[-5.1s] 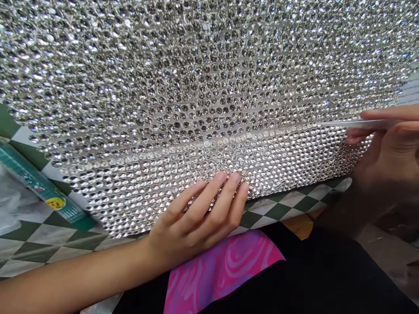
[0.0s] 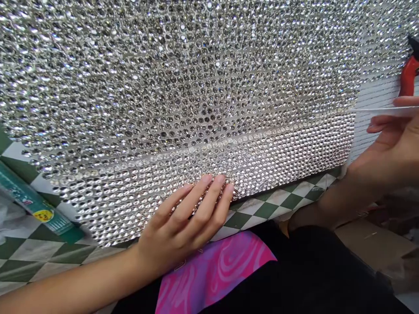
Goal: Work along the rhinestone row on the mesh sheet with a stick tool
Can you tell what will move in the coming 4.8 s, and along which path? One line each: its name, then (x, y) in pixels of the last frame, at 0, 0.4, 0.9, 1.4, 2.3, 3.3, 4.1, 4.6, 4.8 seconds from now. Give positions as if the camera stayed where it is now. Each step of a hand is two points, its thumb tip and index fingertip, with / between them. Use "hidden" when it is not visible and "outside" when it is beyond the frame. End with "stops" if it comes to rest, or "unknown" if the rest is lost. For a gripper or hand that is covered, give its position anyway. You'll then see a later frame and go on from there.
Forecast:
white translucent pointed stick tool: (388, 123) (400, 125) (375, 133) (379, 129) (382, 128) (390, 130) (391, 128) (395, 127) (399, 127)

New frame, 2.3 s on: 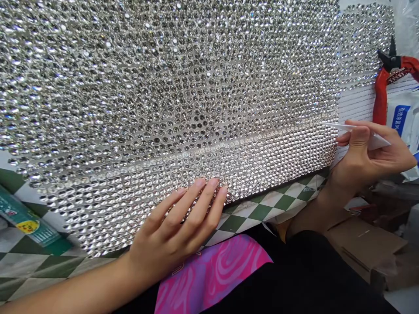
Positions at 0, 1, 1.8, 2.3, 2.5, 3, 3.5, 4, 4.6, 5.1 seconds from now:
white translucent pointed stick tool: (361, 132) (368, 133) (369, 131) (373, 130) (376, 130) (376, 129) (375, 133) (373, 132) (371, 133) (368, 134)
right hand: (362, 124)/(353, 121) (371, 121)/(357, 120) (376, 120)/(361, 122) (376, 121)/(365, 126) (382, 121)/(374, 129) (380, 122)/(373, 128) (379, 124)/(368, 130) (379, 124)/(366, 130) (376, 123)/(361, 127) (376, 123)/(359, 125)

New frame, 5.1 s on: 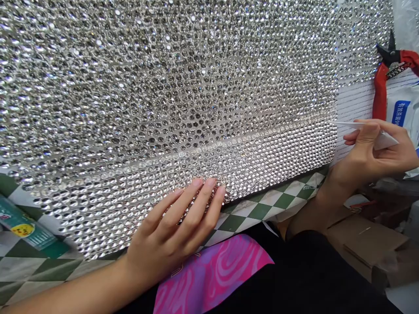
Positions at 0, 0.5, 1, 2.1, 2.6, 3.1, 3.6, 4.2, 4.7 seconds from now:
white translucent pointed stick tool: (368, 130) (368, 130) (366, 131) (360, 130) (359, 131) (356, 131) (355, 131) (348, 132) (343, 132)
right hand: (376, 119)/(358, 122) (376, 119)/(358, 119) (376, 120)/(356, 120) (366, 120)/(349, 118) (366, 121)/(349, 120) (358, 122)/(341, 122) (357, 122)/(339, 123) (354, 125)/(337, 122) (350, 124)/(332, 122)

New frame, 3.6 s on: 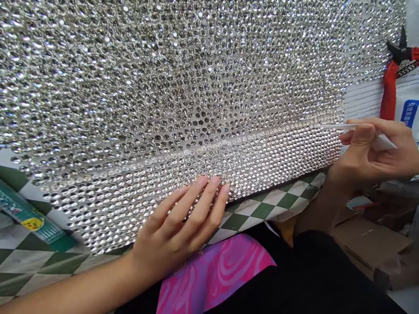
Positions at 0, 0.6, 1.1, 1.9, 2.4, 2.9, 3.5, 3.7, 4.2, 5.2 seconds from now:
white translucent pointed stick tool: (362, 131) (355, 131) (350, 131) (342, 132) (334, 132) (331, 134) (355, 134) (368, 137) (343, 155) (280, 182)
left hand: (211, 202)/(229, 188) (213, 204)/(229, 188) (214, 204)/(229, 188) (213, 204)/(228, 189) (213, 203)/(228, 189) (214, 201)/(229, 189) (214, 202)/(228, 189) (211, 202)/(228, 188) (212, 207)/(229, 189) (280, 219)/(257, 215)
right hand: (366, 121)/(346, 122) (362, 125)/(344, 121) (358, 123)/(339, 121) (350, 123)/(331, 123) (340, 126)/(325, 125) (333, 128)/(324, 124) (350, 131)/(357, 117) (356, 136)/(364, 119) (327, 146)/(342, 142) (267, 206)/(310, 186)

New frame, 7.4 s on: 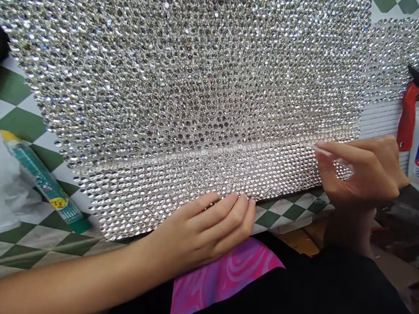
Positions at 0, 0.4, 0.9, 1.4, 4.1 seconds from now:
left hand: (236, 222)/(253, 209) (229, 213)/(256, 191) stops

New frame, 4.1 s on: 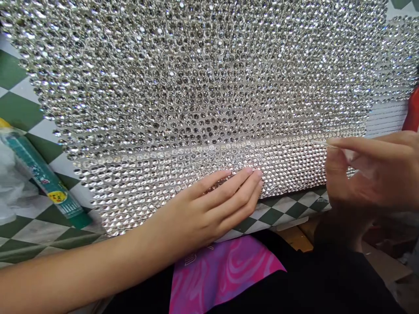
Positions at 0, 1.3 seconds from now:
white translucent pointed stick tool: (335, 147) (363, 148)
right hand: (326, 149)/(327, 138) (346, 143)/(374, 136)

